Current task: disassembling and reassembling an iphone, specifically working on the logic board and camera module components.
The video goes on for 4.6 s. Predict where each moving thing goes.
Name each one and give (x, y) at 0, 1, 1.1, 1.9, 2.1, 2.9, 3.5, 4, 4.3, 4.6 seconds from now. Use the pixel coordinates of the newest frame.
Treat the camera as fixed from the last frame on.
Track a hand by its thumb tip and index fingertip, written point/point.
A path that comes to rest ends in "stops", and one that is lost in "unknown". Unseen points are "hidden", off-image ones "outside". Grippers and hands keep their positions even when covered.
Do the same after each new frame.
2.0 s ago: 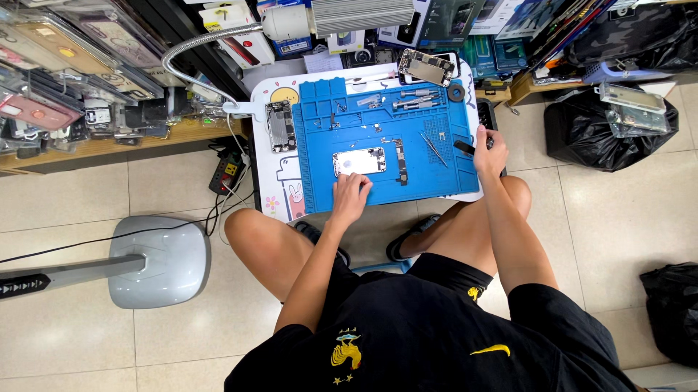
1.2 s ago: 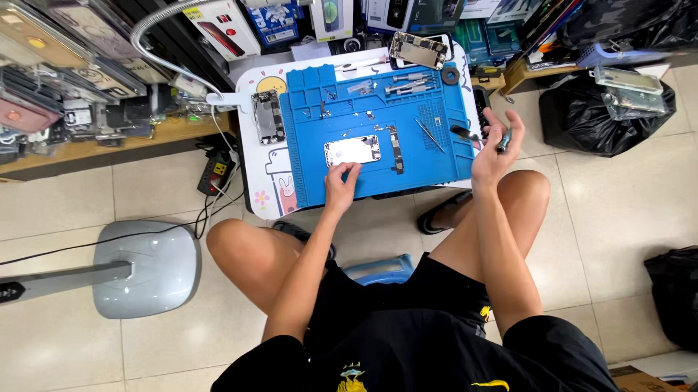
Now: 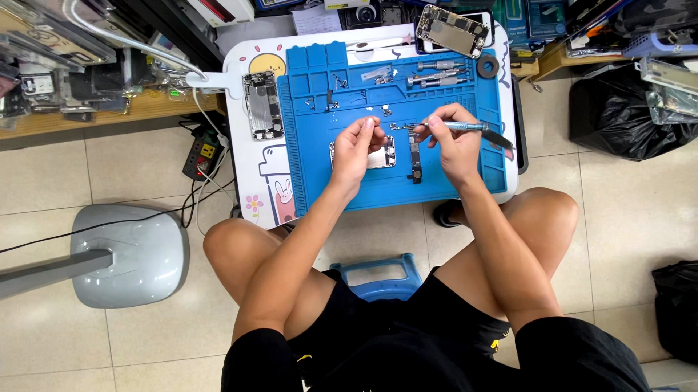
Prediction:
light blue precision screwdriver: (458, 126) (432, 131) (434, 130) (439, 128) (438, 128) (431, 134) stops
left hand: (369, 121)/(378, 120) (371, 126)/(382, 130) (372, 127)/(382, 129) (376, 125)/(384, 124) (376, 127)/(383, 124) (378, 129)/(381, 116) (378, 131)/(381, 119) (382, 131)/(383, 120) stops
right hand: (430, 115)/(429, 121) (404, 131)/(406, 124) (406, 131)/(407, 122) (415, 127)/(414, 122) (415, 127)/(413, 121) (402, 133)/(405, 126) stops

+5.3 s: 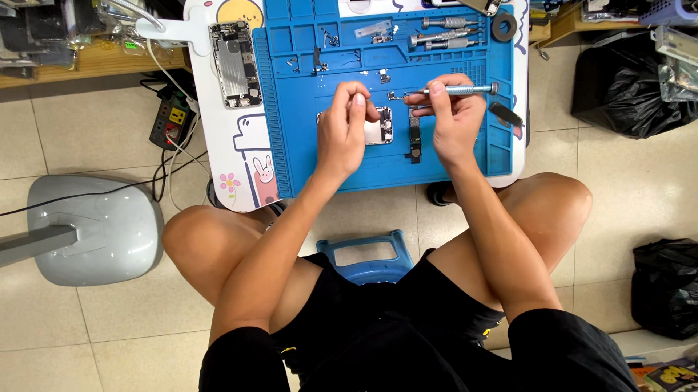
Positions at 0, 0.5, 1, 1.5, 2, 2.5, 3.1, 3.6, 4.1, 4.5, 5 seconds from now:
light blue precision screwdriver: (459, 90) (424, 105) (413, 111) (411, 115) (406, 117) (404, 119) (405, 117) (405, 118) (401, 117) (396, 126) (411, 121)
left hand: (359, 96)/(371, 99) (373, 147)/(375, 124) (369, 137)/(375, 126) (371, 134)/(379, 128) (371, 132)/(378, 127) (370, 132)/(378, 127) (367, 132)/(377, 127) (363, 139)/(378, 128) (386, 116)/(386, 101) (405, 123)/(408, 116) (406, 116)/(405, 114)
right hand: (434, 82)/(427, 88) (400, 106)/(399, 111) (393, 114)/(395, 120) (390, 116)/(393, 122) (389, 118)/(391, 122) (387, 121)/(390, 123) (386, 120)/(390, 123) (388, 124)/(389, 124) (393, 122)/(399, 122) (407, 123)/(410, 128) (406, 125)/(395, 116)

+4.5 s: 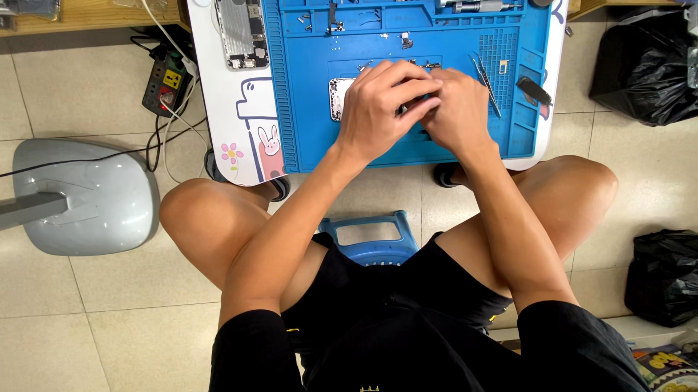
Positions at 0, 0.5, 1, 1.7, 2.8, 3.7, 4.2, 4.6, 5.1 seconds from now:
light blue precision screwdriver: (420, 98) (439, 92) (444, 93) (442, 93) (438, 92) stops
right hand: (429, 96)/(432, 101) (433, 97)/(421, 86) (428, 93)/(426, 90) (427, 93)/(416, 77) (427, 86)/(425, 88) (425, 90)/(419, 79) (423, 91)/(416, 87) (423, 91)/(415, 83) (427, 86)/(425, 90)

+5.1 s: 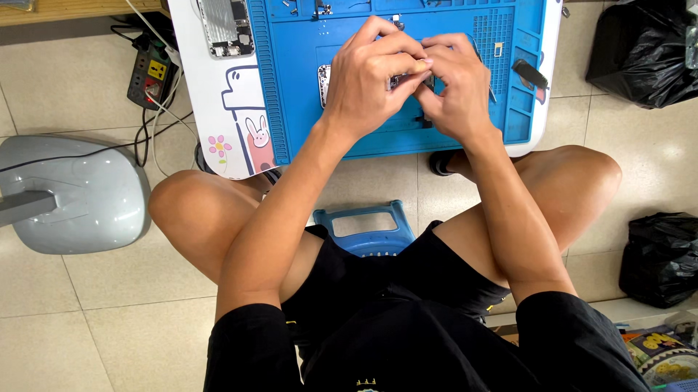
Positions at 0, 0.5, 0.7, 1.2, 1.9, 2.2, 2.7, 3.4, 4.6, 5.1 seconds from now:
left hand: (427, 64)/(423, 71) (429, 68)/(425, 73) (431, 70)/(426, 73) (429, 68)/(424, 72) (429, 67)/(425, 70) (424, 57)/(417, 70) (423, 64)/(420, 69) (406, 81)/(422, 46) (374, 99)/(381, 87) (373, 105)/(378, 83)
right hand: (419, 70)/(417, 74) (421, 74)/(417, 75) (419, 82)/(414, 78) (418, 80)/(421, 79) (419, 84)/(415, 82) (415, 74)/(423, 76) (419, 78)/(414, 77) (403, 71)/(411, 47) (403, 80)/(434, 82) (405, 77)/(425, 77)

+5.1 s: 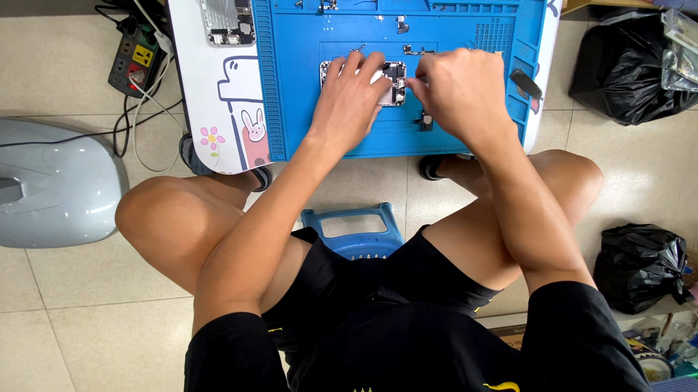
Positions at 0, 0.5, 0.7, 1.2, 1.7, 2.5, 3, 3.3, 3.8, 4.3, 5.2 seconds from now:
light blue precision screwdriver: hidden (570, 29) (622, 17) (601, 39) (584, 27) (566, 30) (550, 29) (536, 33) stops
left hand: (376, 105)/(383, 84) (379, 109)/(378, 78) (377, 108)/(379, 72) (377, 105)/(397, 66) (377, 105)/(400, 67) (370, 98)/(401, 66) (372, 95)/(400, 73) (368, 95)/(399, 76) (372, 98)/(398, 76) (379, 104)/(399, 68) (428, 70)/(433, 69)
right hand: (411, 79)/(430, 80) (528, 23)/(541, 24) (579, 10)/(590, 16) (591, 23)/(583, 31) (573, 29)/(575, 32) (546, 35)/(557, 21) (529, 36)/(545, 30) unknown

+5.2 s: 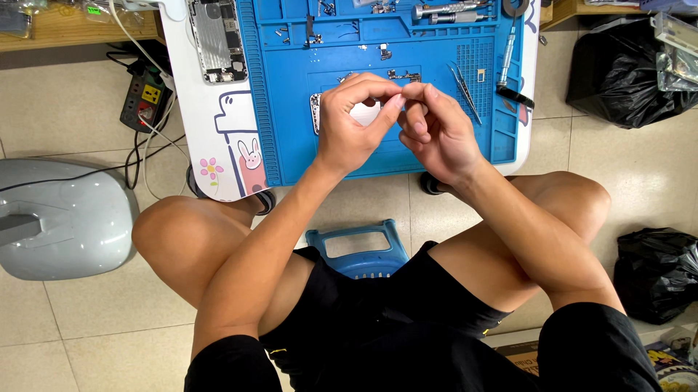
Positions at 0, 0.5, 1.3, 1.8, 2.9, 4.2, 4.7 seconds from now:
small dark phone bracket: (407, 141) (407, 141) (407, 141) (407, 141) (415, 152) (373, 99) (372, 95)
left hand: (401, 95)/(406, 94) (390, 102)/(389, 107) (382, 80)/(396, 99) (378, 80)/(359, 119) (366, 120)/(363, 105) (364, 118)/(366, 95) (367, 109)/(366, 94)
right hand: (430, 87)/(405, 88) (430, 88)/(402, 92) (444, 85)/(444, 110) (424, 134)/(426, 126) (418, 156)/(430, 146) (383, 98)/(368, 96) (386, 93)/(381, 90)

